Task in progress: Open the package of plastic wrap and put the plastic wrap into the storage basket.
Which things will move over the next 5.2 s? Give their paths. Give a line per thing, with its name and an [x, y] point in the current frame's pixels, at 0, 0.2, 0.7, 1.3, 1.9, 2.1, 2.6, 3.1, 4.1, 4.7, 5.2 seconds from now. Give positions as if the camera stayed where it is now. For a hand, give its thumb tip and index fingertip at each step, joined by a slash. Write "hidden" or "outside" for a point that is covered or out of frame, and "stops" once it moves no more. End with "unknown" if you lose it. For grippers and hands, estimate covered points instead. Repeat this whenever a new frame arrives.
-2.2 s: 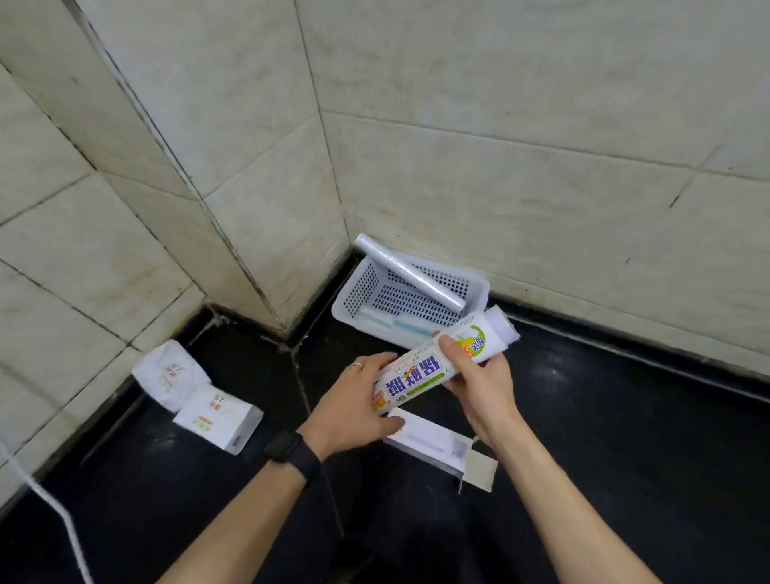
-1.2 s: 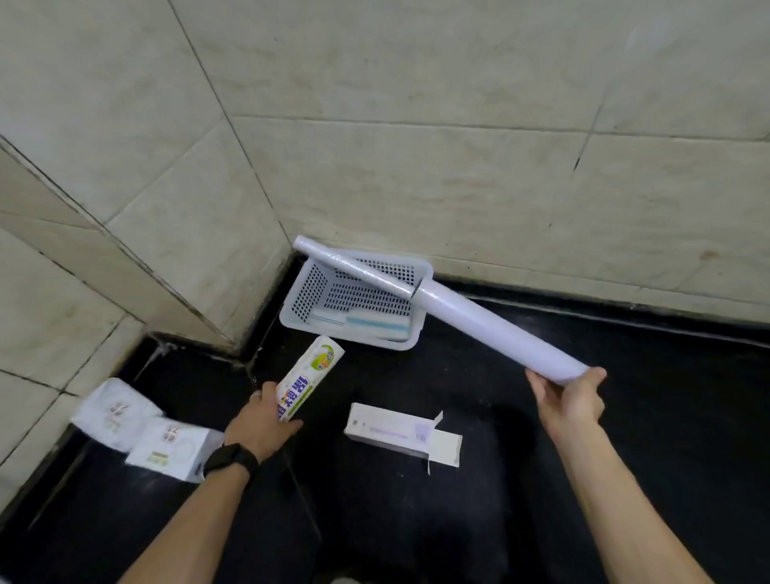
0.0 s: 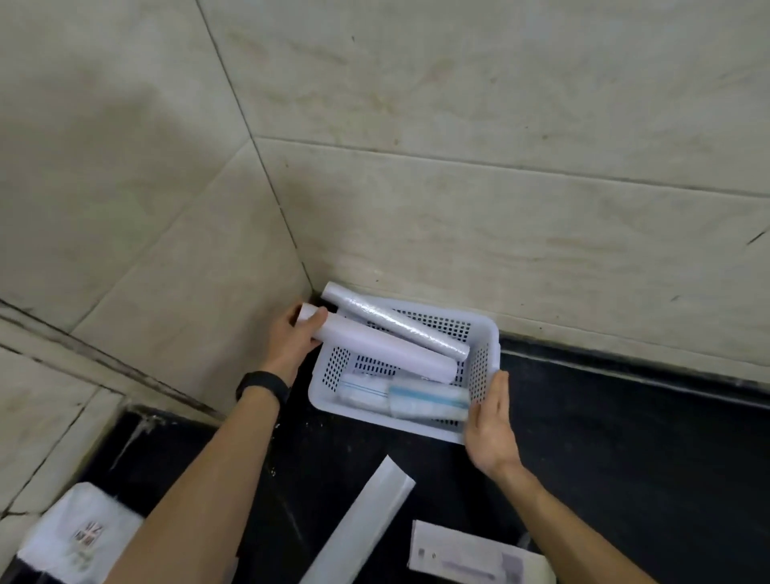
pale lilac plastic wrap roll: [378, 343] [383, 342] [401, 345] stops
bundle of blue-striped zip bags: [365, 390] [365, 390] [365, 390] [378, 394] [380, 395] [380, 395] [364, 371] [303, 350] [353, 362] [387, 399] [389, 400]
bundle of blue-striped zip bags: [428, 400] [428, 400] [428, 400] [428, 400] [417, 404] [415, 405] [415, 405] [358, 389] [366, 395] hidden hidden
left hand: [327, 311]/[315, 303] [331, 307]/[327, 310] [351, 306]/[337, 299] [381, 391]/[385, 377] [362, 389]/[370, 379] [362, 387]/[370, 383] [341, 371]/[343, 367] [286, 364]/[287, 361] [331, 362]/[331, 367] [374, 390]/[386, 384] [377, 393]/[391, 378]
right hand: [474, 404]/[499, 373] [474, 409]/[501, 372] [475, 406]/[502, 372] [468, 418]/[482, 386] [432, 401]/[435, 385] [428, 405]/[435, 391] [430, 405]/[433, 400] [369, 390]/[368, 376] [385, 394]/[373, 394] [478, 411]/[507, 388] [478, 406]/[492, 382]

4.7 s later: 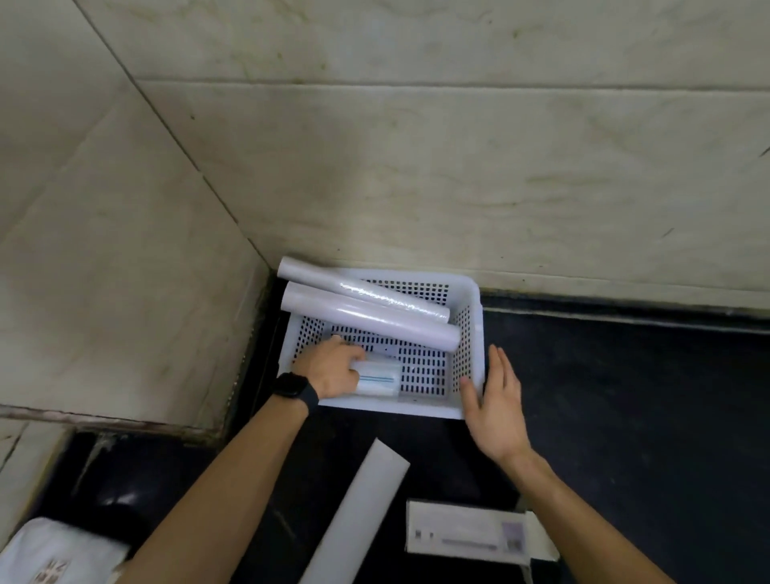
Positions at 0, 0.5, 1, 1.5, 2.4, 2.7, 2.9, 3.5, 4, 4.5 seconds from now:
pale lilac plastic wrap roll: [371, 317] [371, 317] [371, 317] [368, 320] [387, 265] [373, 258] [350, 281] [361, 282] stops
shiny clear plastic wrap roll: [365, 290] [365, 290] [365, 290] [365, 290] [360, 292] [361, 303] [370, 325] [364, 314] stops
bundle of blue-striped zip bags: [367, 377] [370, 378] [370, 377] [352, 371] stops
left hand: [351, 371]/[363, 362] [354, 373]/[369, 355] [355, 377]/[369, 350] [296, 350]/[277, 315] [295, 255]/[277, 251] [287, 282]/[285, 278] [284, 295]/[282, 287] [286, 282]/[281, 277] stops
right hand: [465, 379]/[493, 350] [464, 374]/[476, 346] [464, 376]/[470, 352] [421, 355]/[435, 312] [413, 316]/[421, 271] [410, 300]/[407, 258] [394, 304]/[380, 280] [425, 342]/[472, 289] [441, 337]/[477, 283] [443, 342]/[477, 286]

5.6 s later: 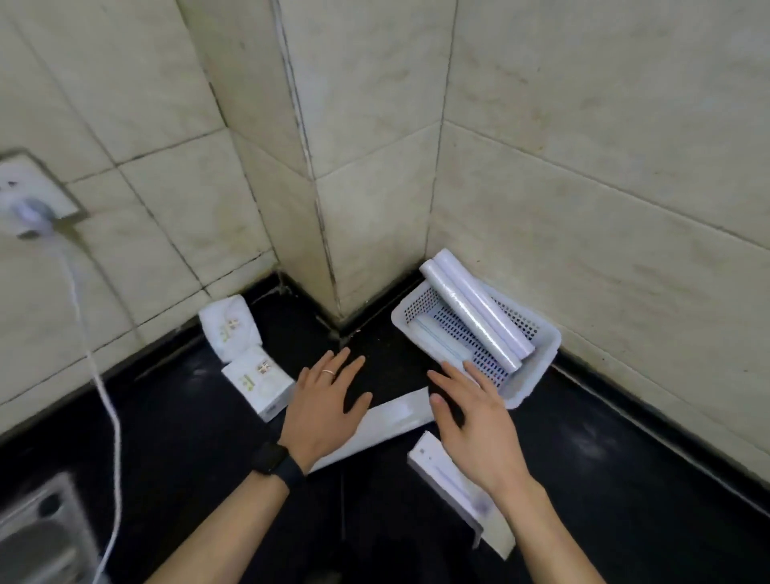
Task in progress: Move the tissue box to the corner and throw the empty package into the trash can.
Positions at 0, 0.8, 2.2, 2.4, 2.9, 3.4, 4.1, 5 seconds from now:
printed plastic wrap sleeve: [375, 427] [375, 427] [375, 427] [375, 427] [375, 427] [375, 427] [375, 427] [458, 465]
boxy white tissue pack: [259, 382] [265, 378] [278, 299] [276, 297] [289, 310] stops
soft crumpled white tissue pack: [230, 326] [230, 326] [231, 329] [230, 323] [263, 281] [272, 285] stops
white and purple empty carton: [455, 485] [455, 485] [455, 485] [455, 485] [455, 485] [455, 485] [455, 485] outside
left hand: [368, 391]/[359, 353] [220, 442]/[215, 417] [228, 359]/[234, 349] [229, 349]/[230, 344] [267, 295]/[264, 298] [275, 315]/[278, 299] [299, 380]/[300, 353] [438, 514]/[436, 475]
right hand: [435, 396]/[430, 370] [234, 411]/[255, 373] [273, 324]/[283, 289] [271, 324]/[282, 287] [300, 389]/[316, 353] [295, 391]/[317, 354] [334, 411]/[361, 379] outside

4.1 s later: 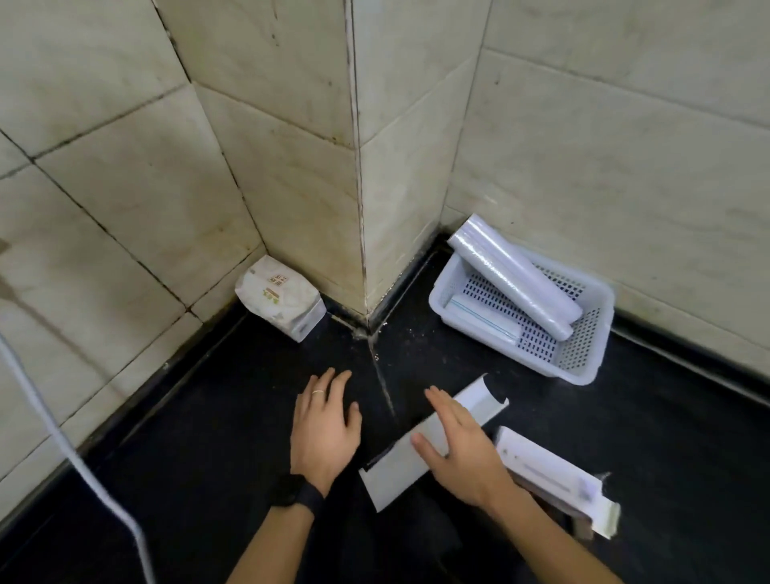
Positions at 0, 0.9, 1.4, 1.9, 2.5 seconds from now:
printed plastic wrap sleeve: [431, 441] [574, 477] outside hidden hidden
white and purple empty carton: [553, 479] outside hidden hidden hidden
left hand: [354, 404]/[345, 370] [562, 525]/[545, 480] outside unknown
right hand: [413, 435]/[428, 387] outside unknown

